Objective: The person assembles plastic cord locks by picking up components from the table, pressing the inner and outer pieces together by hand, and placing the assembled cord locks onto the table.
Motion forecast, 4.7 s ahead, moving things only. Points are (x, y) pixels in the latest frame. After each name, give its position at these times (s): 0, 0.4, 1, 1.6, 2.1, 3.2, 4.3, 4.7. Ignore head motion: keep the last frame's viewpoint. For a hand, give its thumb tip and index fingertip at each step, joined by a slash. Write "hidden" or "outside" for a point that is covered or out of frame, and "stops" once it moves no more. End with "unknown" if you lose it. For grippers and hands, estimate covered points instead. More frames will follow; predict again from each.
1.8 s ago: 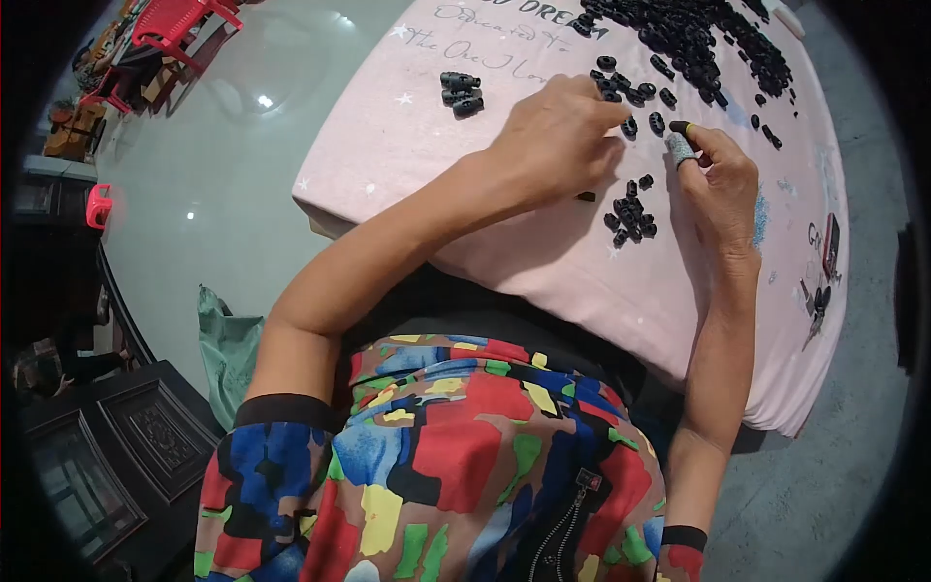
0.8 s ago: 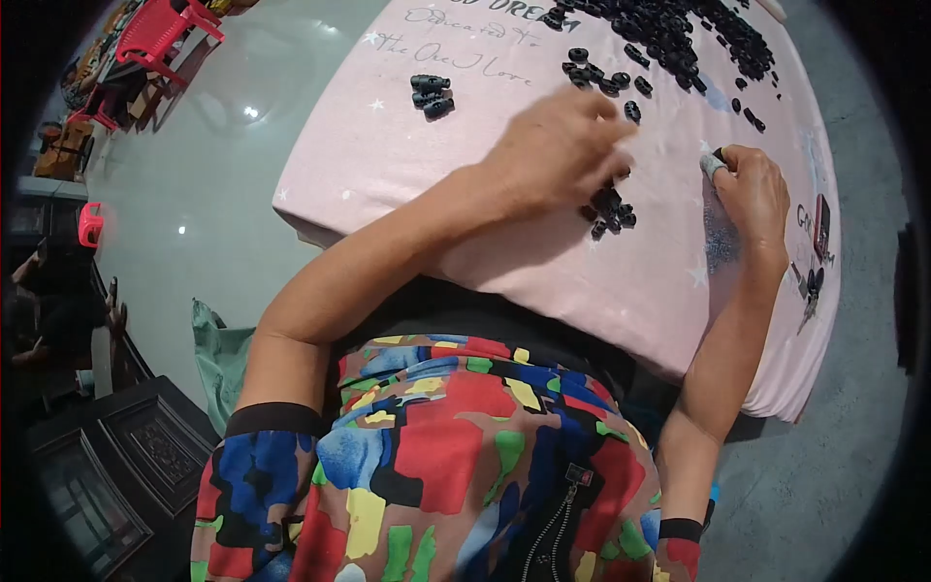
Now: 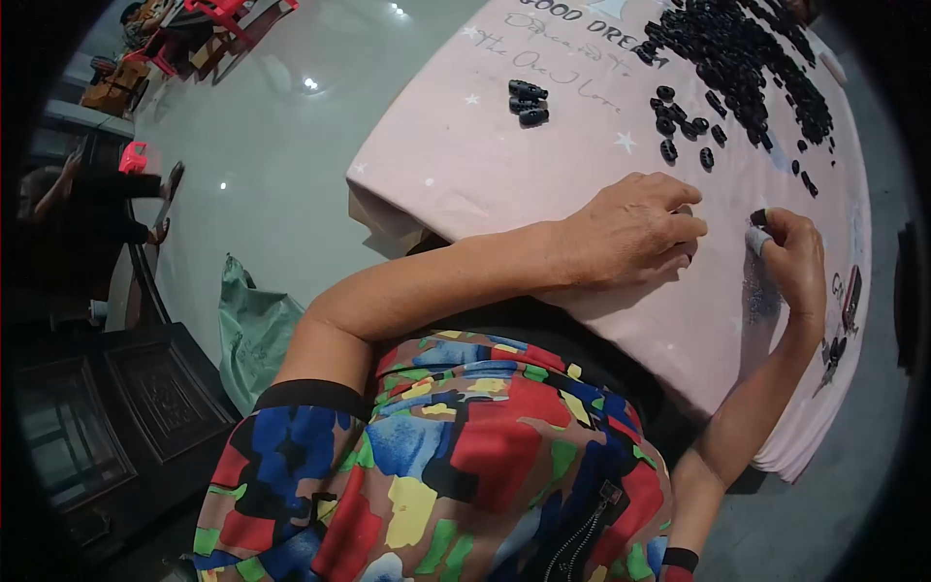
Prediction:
black cord lock outer shell: (668, 150) (668, 150) (668, 150) hidden hidden (686, 150) (695, 150) (660, 144)
left hand: (679, 263)/(696, 241) (681, 243)/(690, 221) (689, 219)/(697, 203) (754, 211)/(740, 212) (741, 191)/(731, 208) (694, 137)/(698, 152) (690, 147)/(695, 145) (657, 141)/(660, 140)
right hand: (763, 236)/(764, 227) (774, 239)/(774, 241) (781, 238)/(768, 221) (774, 220)/(765, 199) (750, 205)/(741, 187) (728, 184)/(721, 176) (721, 187)/(718, 165) (654, 209)/(655, 200)

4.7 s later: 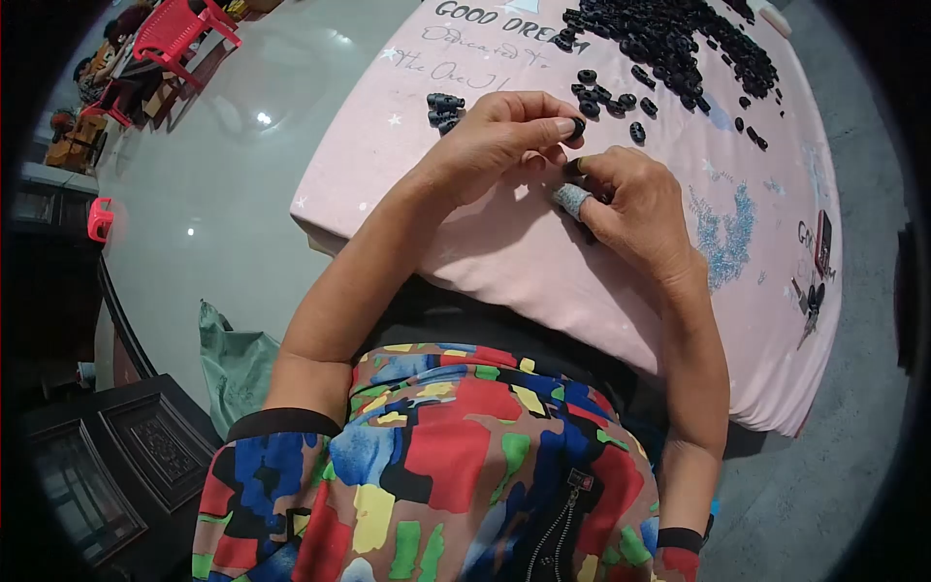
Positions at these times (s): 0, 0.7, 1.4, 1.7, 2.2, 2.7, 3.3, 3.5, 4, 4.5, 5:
black cord lock outer shell: (575, 128) (593, 148) (593, 143) (596, 142) (605, 146) (601, 150) (604, 159) (605, 161) stops
black cord lock inner plunger: (581, 174) (599, 149) (601, 145) (600, 139) (613, 144) (611, 151) (611, 160) (613, 162) stops
left hand: (570, 126)/(578, 124) (590, 148)/(600, 146) (590, 140)/(596, 140) (590, 140)/(600, 136) (599, 149)/(607, 142) (600, 152)/(603, 148) (600, 163)/(606, 153) (602, 164)/(606, 154) (602, 169)/(608, 161) stops
right hand: (581, 193)/(583, 184) (617, 175)/(607, 142) (618, 165)/(611, 141) (625, 150)/(620, 129) (630, 157)/(617, 135) (627, 162)/(615, 142) (627, 170)/(616, 154) (626, 170)/(617, 156) (629, 174)/(618, 159) stops

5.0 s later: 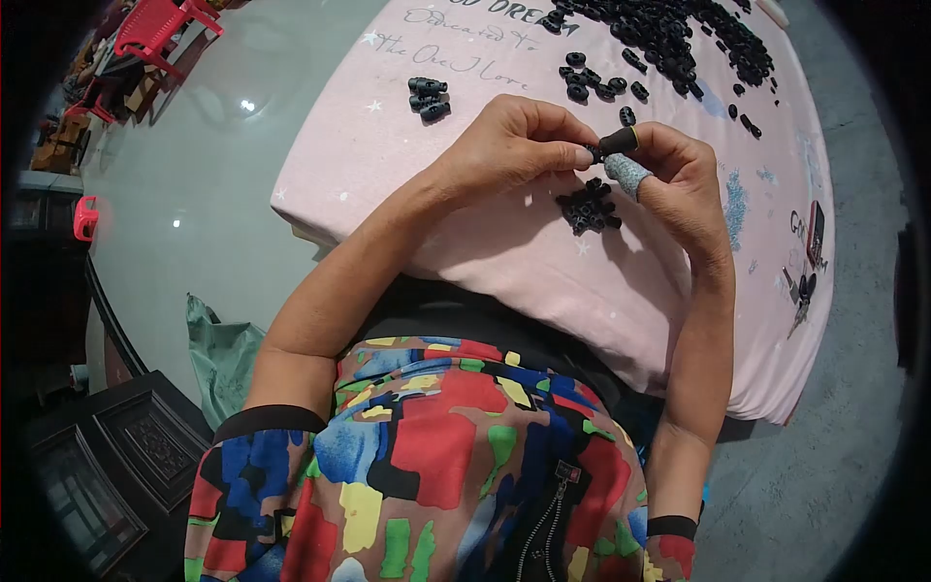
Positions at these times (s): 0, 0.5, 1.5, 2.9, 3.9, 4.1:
right hand: (616, 164)/(606, 152) (619, 160)/(608, 149) (612, 171)/(603, 160) (624, 174)/(617, 156) (617, 159)/(609, 135) (620, 157)/(612, 120)

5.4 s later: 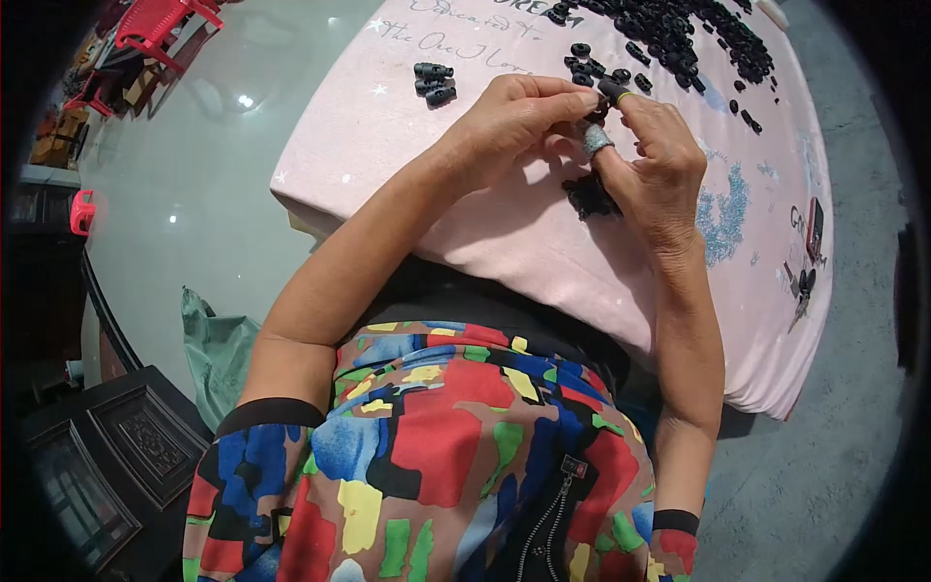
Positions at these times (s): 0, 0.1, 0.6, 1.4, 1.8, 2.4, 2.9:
black cord lock outer shell: (599, 106) (602, 109) (605, 117) (600, 121) (605, 114) (655, 102) (700, 95)
black cord lock inner plunger: (604, 105) (607, 106) (608, 114) (602, 117) (608, 111) (651, 97) (690, 86)
left hand: (589, 105)/(600, 109) (592, 112)/(606, 121) (592, 122)/(603, 127) (590, 124)/(604, 130) (590, 110)/(602, 124) (626, 123)/(636, 123) outside
right hand: (608, 138)/(615, 101) (613, 135)/(621, 99) (615, 134)/(621, 106) (614, 142)/(610, 112) (615, 140)/(615, 105) (632, 111)/(627, 83) (727, 114)/(675, 91)

